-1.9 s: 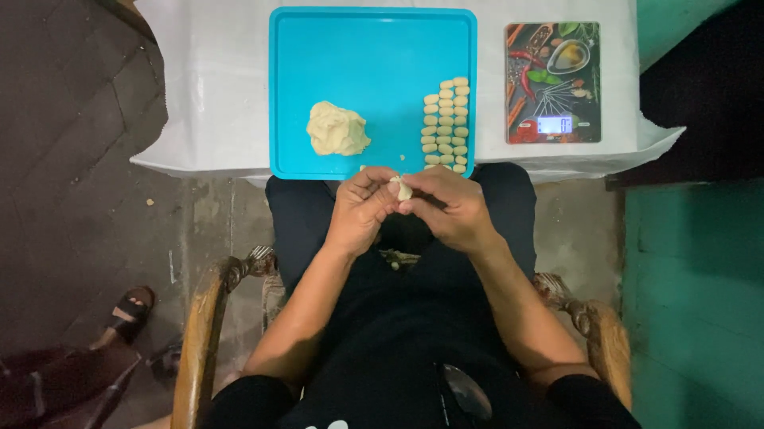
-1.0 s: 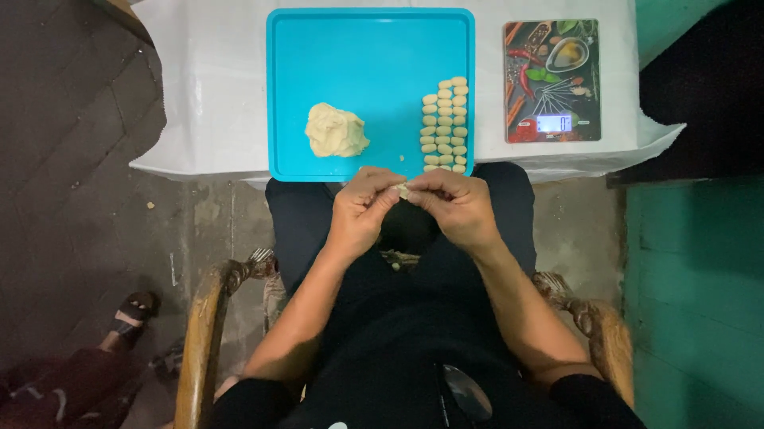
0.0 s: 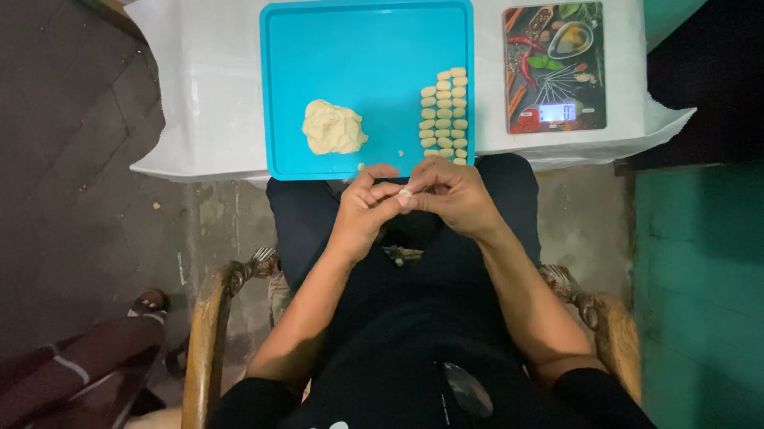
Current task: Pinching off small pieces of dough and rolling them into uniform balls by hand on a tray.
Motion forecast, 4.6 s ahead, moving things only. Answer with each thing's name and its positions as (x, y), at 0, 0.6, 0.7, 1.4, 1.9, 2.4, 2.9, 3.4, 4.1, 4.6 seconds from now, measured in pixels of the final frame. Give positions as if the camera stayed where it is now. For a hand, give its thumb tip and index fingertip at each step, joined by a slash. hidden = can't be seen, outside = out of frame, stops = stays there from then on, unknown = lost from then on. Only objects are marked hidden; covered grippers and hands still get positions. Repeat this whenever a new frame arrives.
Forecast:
left hand: (403, 194)/(397, 175) (391, 181)/(395, 177) (395, 182)/(402, 177) (393, 179)/(402, 174) (403, 188)/(403, 174) (394, 184)/(395, 174) (397, 186)/(398, 174) (390, 183)/(399, 180) (398, 188)/(395, 157) (394, 187)/(391, 156)
right hand: (403, 200)/(407, 186) (401, 191)/(400, 182) (402, 192)/(402, 181) (404, 190)/(401, 185) (406, 189)/(408, 183) (403, 189)/(403, 183) (402, 191)/(405, 187) (402, 193)/(399, 188) (405, 184)/(400, 176) (404, 192)/(402, 182)

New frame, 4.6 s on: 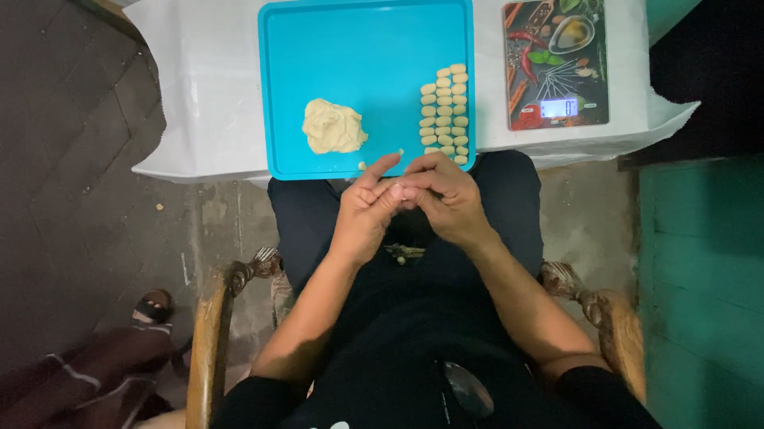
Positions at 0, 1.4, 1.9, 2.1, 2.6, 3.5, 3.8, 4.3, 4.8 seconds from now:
left hand: (393, 186)/(390, 154) (396, 196)/(410, 144) (402, 192)/(411, 120) (410, 228)/(406, 133) (418, 200)/(396, 114) (352, 153)/(411, 122) (351, 155)/(405, 128) (373, 167)/(418, 150) (351, 177)/(384, 132)
right hand: (403, 191)/(400, 181) (383, 253)/(381, 144) (431, 208)/(436, 88) (420, 233)/(426, 124) (428, 239)/(426, 136) (343, 256)/(342, 156) (337, 273)/(332, 170) (375, 208)/(385, 120) (375, 222)/(392, 122)

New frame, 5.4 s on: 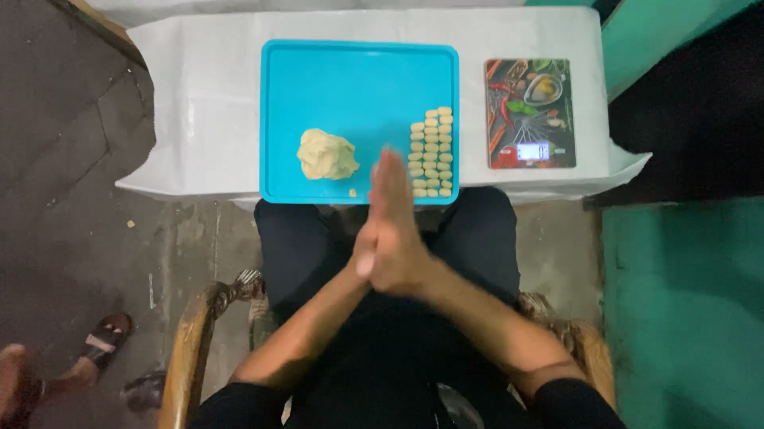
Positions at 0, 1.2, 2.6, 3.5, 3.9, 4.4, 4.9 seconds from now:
left hand: (372, 222)/(386, 186) (356, 192)/(365, 151) (394, 219)/(393, 167) (372, 186)/(404, 180) (406, 219)/(402, 175) (404, 209)/(404, 171) (401, 210)/(402, 174)
right hand: (360, 279)/(378, 177) (375, 263)/(384, 172) (408, 198)/(428, 134) (395, 179)/(422, 129) (385, 249)/(383, 200) (383, 240)/(386, 206) (388, 231)/(397, 200)

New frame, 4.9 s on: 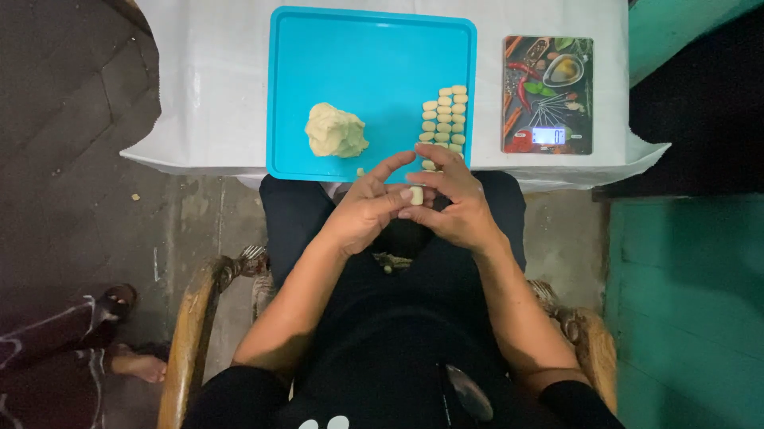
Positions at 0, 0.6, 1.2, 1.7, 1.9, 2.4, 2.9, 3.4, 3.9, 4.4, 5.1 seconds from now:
small oval dough piece: (415, 195) (415, 193) (413, 195) (408, 195) (407, 193) (405, 152) (409, 119) (413, 97) (430, 101) stops
left hand: (412, 189)/(414, 152) (412, 187)/(415, 152) (413, 193)/(413, 161) (410, 197)/(406, 166) (414, 198)/(407, 176) (407, 151)/(407, 141) (399, 102)/(400, 92) (413, 103)/(417, 93) (422, 97)/(435, 94) (333, 105)/(326, 83) (323, 135)/(323, 118)
right hand: (398, 211)/(408, 178) (400, 207)/(410, 179) (396, 206)/(407, 180) (394, 200)/(401, 182) (398, 194)/(403, 178) (434, 183)/(445, 164) (464, 165)/(477, 150) (469, 161)/(479, 147) (473, 159)/(483, 146) (415, 155)/(422, 139) (339, 144)/(340, 118)

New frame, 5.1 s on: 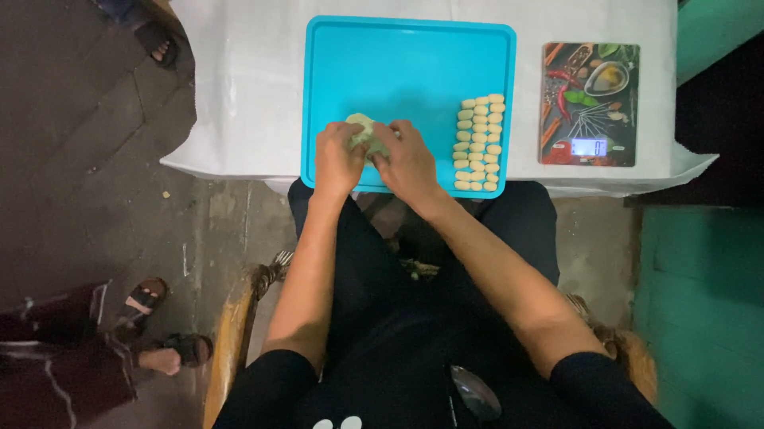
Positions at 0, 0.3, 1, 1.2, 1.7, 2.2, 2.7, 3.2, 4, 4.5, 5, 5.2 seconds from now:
small dough piece: hidden hidden hidden (399, 158) (563, 120) (587, 109) (587, 109) (587, 109) (587, 109) (587, 109) (574, 107) (501, 165)
left hand: (359, 143)/(359, 126) (355, 148)/(361, 126) (354, 145)/(351, 128) (358, 144)/(350, 128) (361, 141)/(353, 124) (369, 139)/(355, 126) (381, 153)/(363, 133) (377, 157)/(362, 139) (376, 156)/(362, 138) (369, 160)/(354, 143) (367, 164)/(354, 146) (413, 183)/(409, 166)
right hand: (375, 153)/(378, 127) (372, 143)/(366, 130) (374, 148)/(378, 148) (393, 162)/(397, 160) (555, 124)/(563, 120) (541, 140)/(542, 135) (454, 198)/(458, 188) (445, 206)/(448, 196) (443, 208)/(444, 197) (594, 109)/(606, 99) (566, 113)/(573, 114) (496, 160)/(494, 159)

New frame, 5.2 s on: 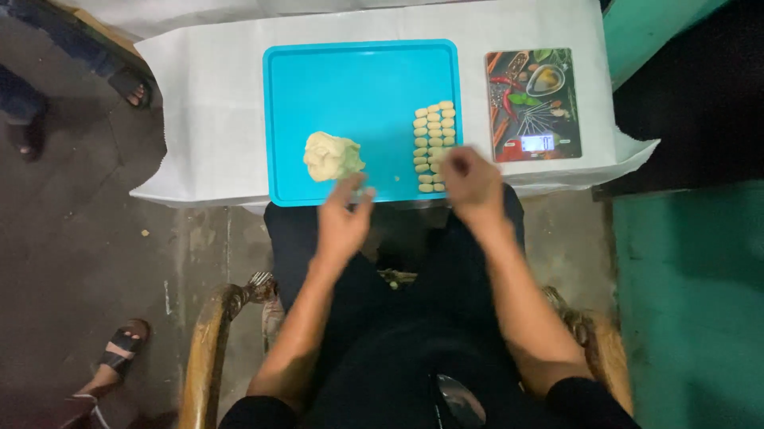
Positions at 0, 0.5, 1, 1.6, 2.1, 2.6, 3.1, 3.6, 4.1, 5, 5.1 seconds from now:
small dough piece: (444, 164) (391, 219) (394, 217) (394, 211) (399, 219) (400, 206) (401, 216) stops
left hand: (370, 191)/(365, 175) (389, 213)/(391, 196) (393, 212)/(394, 196) (389, 203)/(397, 203) (398, 212)/(391, 205) (394, 204)/(394, 194) (402, 213)/(402, 198) (399, 210)/(400, 197) (399, 209)/(404, 207) (403, 213)/(402, 198) (401, 210)/(398, 193)
right hand: (446, 163)/(445, 162) (400, 220)/(394, 211) (400, 218)/(398, 211) (397, 216)/(395, 204) (395, 227)/(396, 210) (394, 218)/(401, 196) (399, 225)/(403, 211) (404, 223)/(403, 208) stops

